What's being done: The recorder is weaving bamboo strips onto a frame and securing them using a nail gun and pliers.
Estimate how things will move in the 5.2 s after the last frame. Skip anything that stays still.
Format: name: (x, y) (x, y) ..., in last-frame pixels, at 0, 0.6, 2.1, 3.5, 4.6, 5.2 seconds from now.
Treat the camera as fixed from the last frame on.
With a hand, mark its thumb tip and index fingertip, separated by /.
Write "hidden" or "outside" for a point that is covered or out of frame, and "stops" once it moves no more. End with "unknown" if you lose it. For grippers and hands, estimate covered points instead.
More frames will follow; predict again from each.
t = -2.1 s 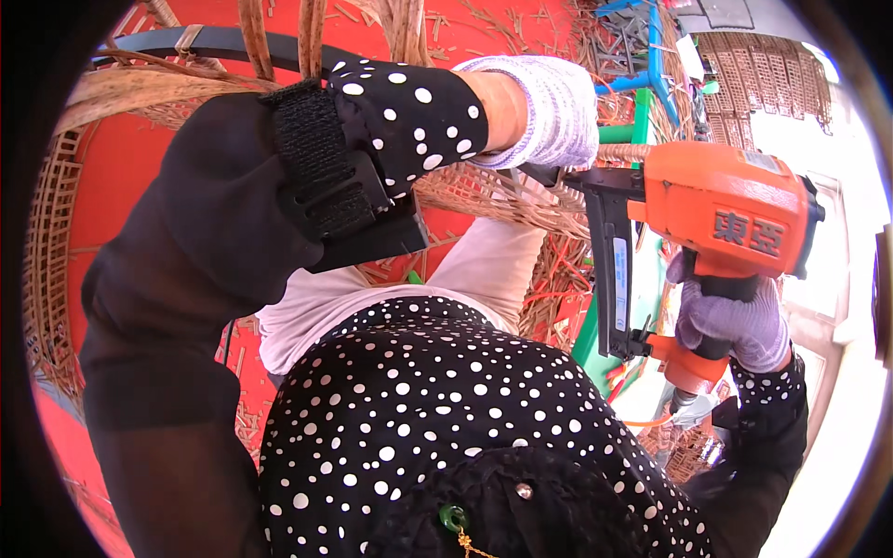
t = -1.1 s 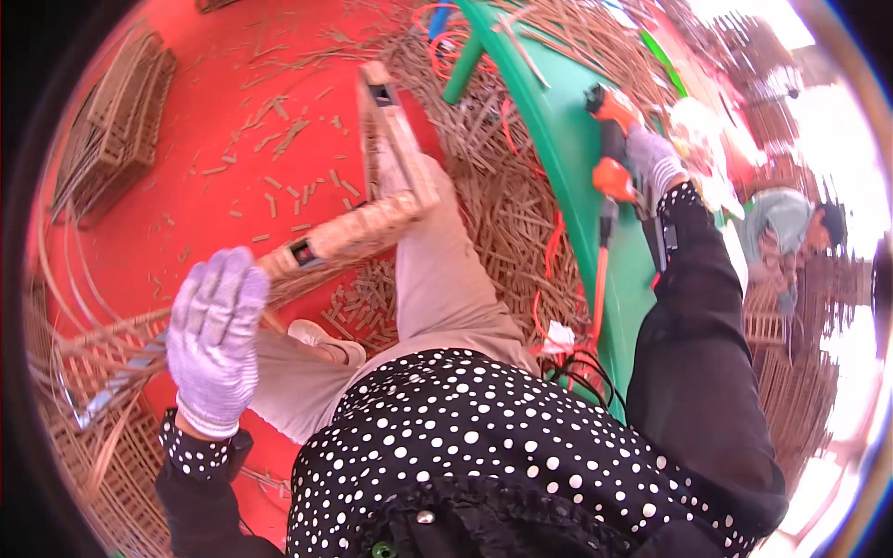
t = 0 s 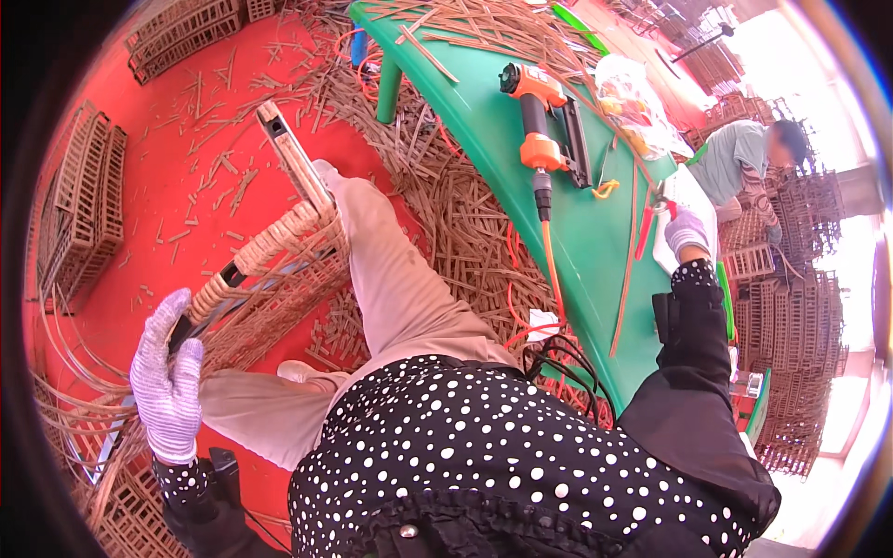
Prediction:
red-handled cutting pliers: (656, 209) (584, 193) (242, 231) hidden hidden hidden
black frame with woven bamboo strips: (258, 293) (233, 315) (180, 382) (180, 381) (192, 371) (201, 354)
left hand: (185, 343)/(178, 295) (193, 336)/(172, 286) (159, 285)/(161, 264) (145, 340)/(122, 345) (199, 284)/(167, 278) (215, 275)/(189, 257)
right hand: (665, 217)/(668, 215) (594, 217)/(598, 213) (290, 247)/(230, 189) (547, 116)/(564, 90) (132, 129)/(184, 147) (136, 129)/(178, 152)

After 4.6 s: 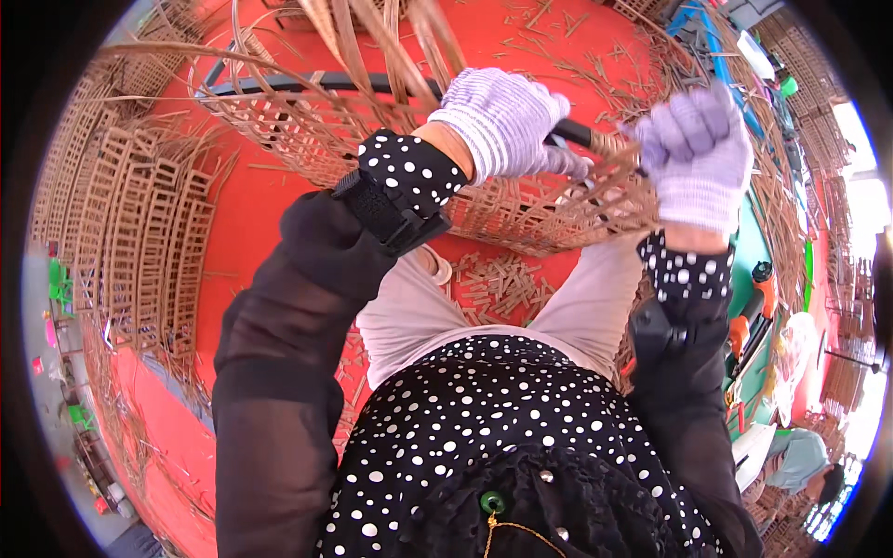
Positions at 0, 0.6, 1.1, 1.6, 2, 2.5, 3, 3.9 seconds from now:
black frame with woven bamboo strips: (467, 188) (496, 192) (442, 175) (439, 169) (451, 177) (438, 185) (448, 194) (457, 189)
bamboo binding strip: (621, 139) (634, 146) (627, 184) (616, 158) (606, 175) (594, 195) (582, 215) (574, 339)
left hand: (581, 167)/(540, 121) (600, 182)/(578, 139) (603, 212)/(566, 157) (590, 212)/(614, 141) (570, 202)/(583, 176) (559, 222)/(572, 176) (597, 238)/(582, 195) (592, 280)/(572, 286)
right hand: (718, 82)/(722, 142) (733, 100)/(741, 158) (753, 100)/(758, 185) (637, 29)/(657, 61) (625, 119)/(639, 107) (601, 200)/(597, 175) (601, 208)/(590, 190) (581, 217)/(582, 194)

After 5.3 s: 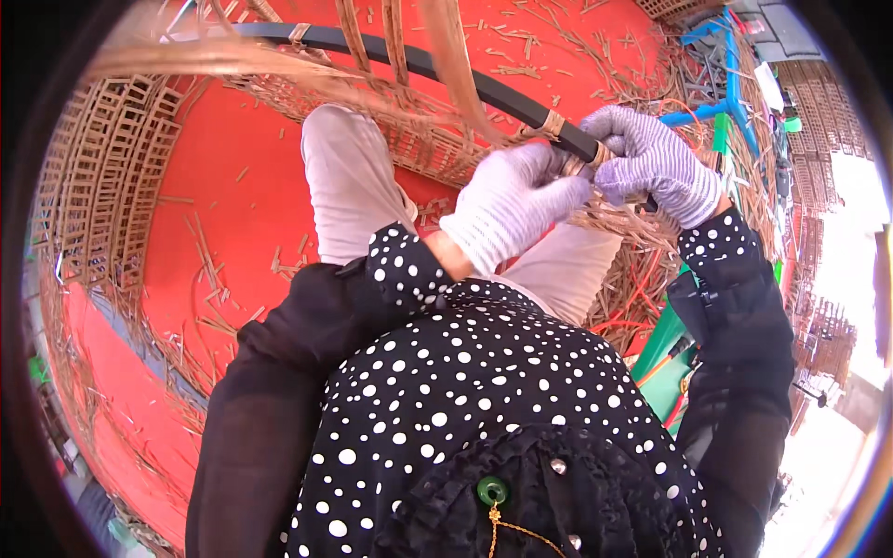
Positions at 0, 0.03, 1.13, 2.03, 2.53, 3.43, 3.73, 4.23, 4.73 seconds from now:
black frame with woven bamboo strips: (440, 126) (440, 125) (410, 106) (430, 120) (423, 114) (495, 118) (509, 109) (590, 144) (547, 137)
bamboo binding strip: (575, 165) (575, 165) (574, 134) (577, 152) (560, 199) (600, 54) (596, 66) (575, 79) (594, 103)
left hand: (583, 183)/(575, 176) (582, 177)/(575, 173) (610, 73)/(603, 92) (584, 173)/(569, 164) (593, 143)/(574, 183) (589, 88)/(564, 81) (592, 100)/(578, 94) (574, 107)/(563, 109) (584, 138)/(571, 136)
right hand: (596, 173)/(579, 144) (594, 174)/(577, 144) (574, 158)/(594, 135) (586, 164)/(573, 118) (563, 164)/(575, 123) (608, 156)/(643, 156) (636, 160)/(657, 139) (718, 363)/(715, 362) (735, 309)/(733, 305)

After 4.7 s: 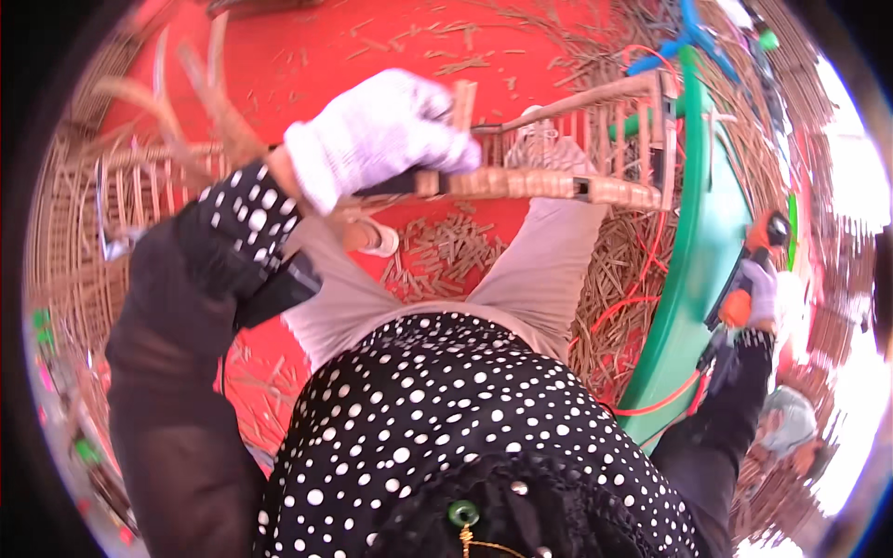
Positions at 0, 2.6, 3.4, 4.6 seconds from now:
orange pneumatic nail gun: (746, 272) (727, 265) stops
red-handled cutting pliers: (705, 360) (705, 360) (761, 357) (734, 184)
black frame with woven bamboo strips: (419, 174) (492, 168) (410, 155) (344, 162)
bamboo binding strip: (462, 109) (436, 205) (431, 50) (419, 47)
left hand: (460, 158)/(450, 157) (406, 185)/(455, 141) (433, 92)/(455, 89) (396, 74)/(400, 42)
right hand: (747, 267)/(745, 262) (733, 329)/(744, 331) (752, 348)/(763, 344) (708, 200)/(737, 178)

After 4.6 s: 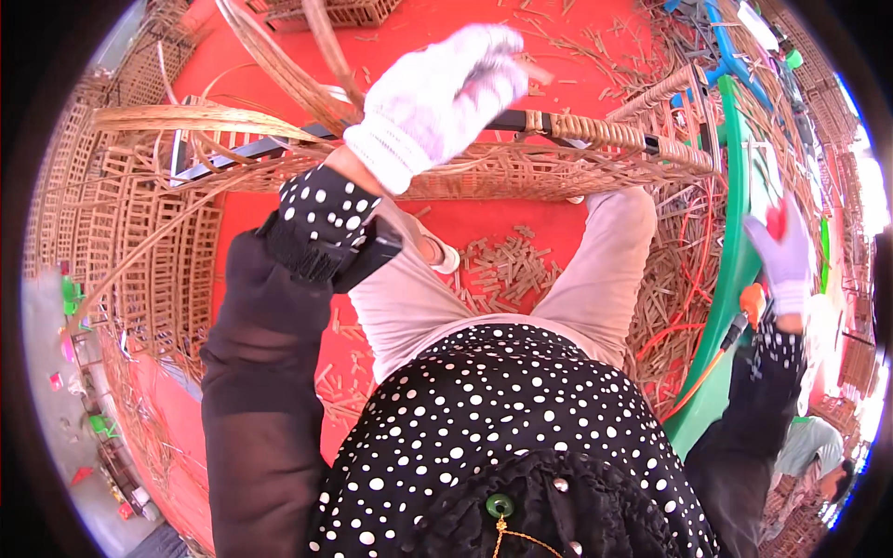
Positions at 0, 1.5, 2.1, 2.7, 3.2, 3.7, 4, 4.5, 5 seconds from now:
black frame with woven bamboo strips: (460, 160) (399, 163) (404, 173) (401, 190) (442, 165) (416, 149) (430, 147) (420, 145) (415, 154)
bamboo binding strip: hidden hidden (577, 125) (569, 141) (523, 124) (485, 113) (463, 107) (533, 103) (539, 105)
left hand: (514, 92)/(516, 65) (548, 163)/(509, 115) (558, 176)/(524, 140) (541, 205)/(544, 144) (529, 134)/(556, 104) (504, 101)/(516, 67) (379, 113)/(389, 96) (516, 157)/(528, 121) (526, 172)/(530, 125)
right hand: (750, 223)/(774, 203) (596, 48)/(574, 66) (692, 76)/(723, 172) outside/(579, 18) (556, 69)/(567, 48) (559, 100)/(558, 75) (558, 93)/(555, 72) (562, 94)/(556, 77) (561, 102)/(551, 83)

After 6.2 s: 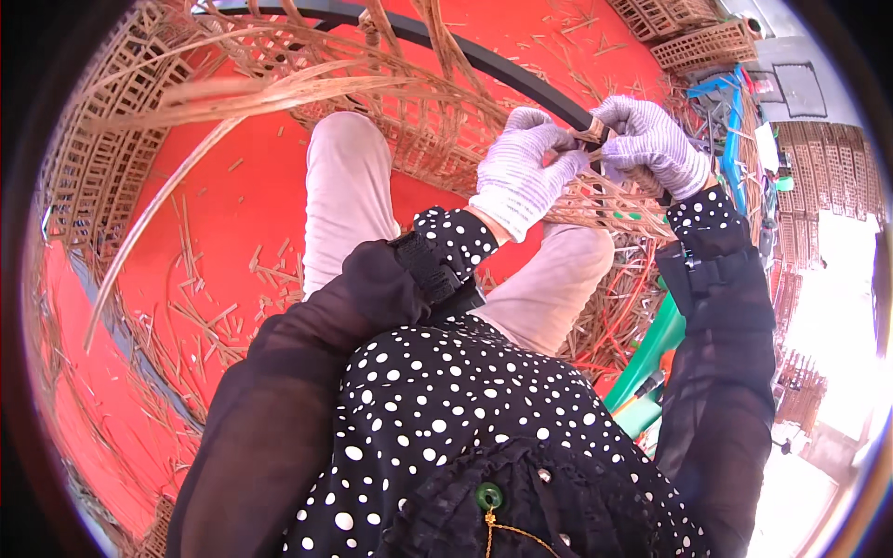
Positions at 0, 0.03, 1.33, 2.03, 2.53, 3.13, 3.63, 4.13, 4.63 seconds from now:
black frame with woven bamboo strips: (446, 119) (449, 117) (472, 126) (492, 151) (435, 119) (441, 125) (438, 127) (433, 122) (438, 129)
bamboo binding strip: (583, 144) (586, 145) (616, 180) (584, 122) (579, 156) (573, 166) stops
left hand: (582, 162)/(567, 147) (582, 160)/(566, 147) (627, 220)/(620, 199) (626, 73)/(614, 45) (548, 177)/(560, 167) (580, 181)/(561, 162) (566, 191)/(552, 174) (562, 187)/(556, 166) (572, 197)/(562, 187)
right hand: (605, 149)/(592, 130) (604, 149)/(591, 131) (580, 170)/(602, 123) (583, 169)/(593, 142) (593, 166)/(596, 140) (594, 170)/(582, 131) (594, 188)/(564, 139) (601, 186)/(569, 150) (584, 180)/(571, 133)

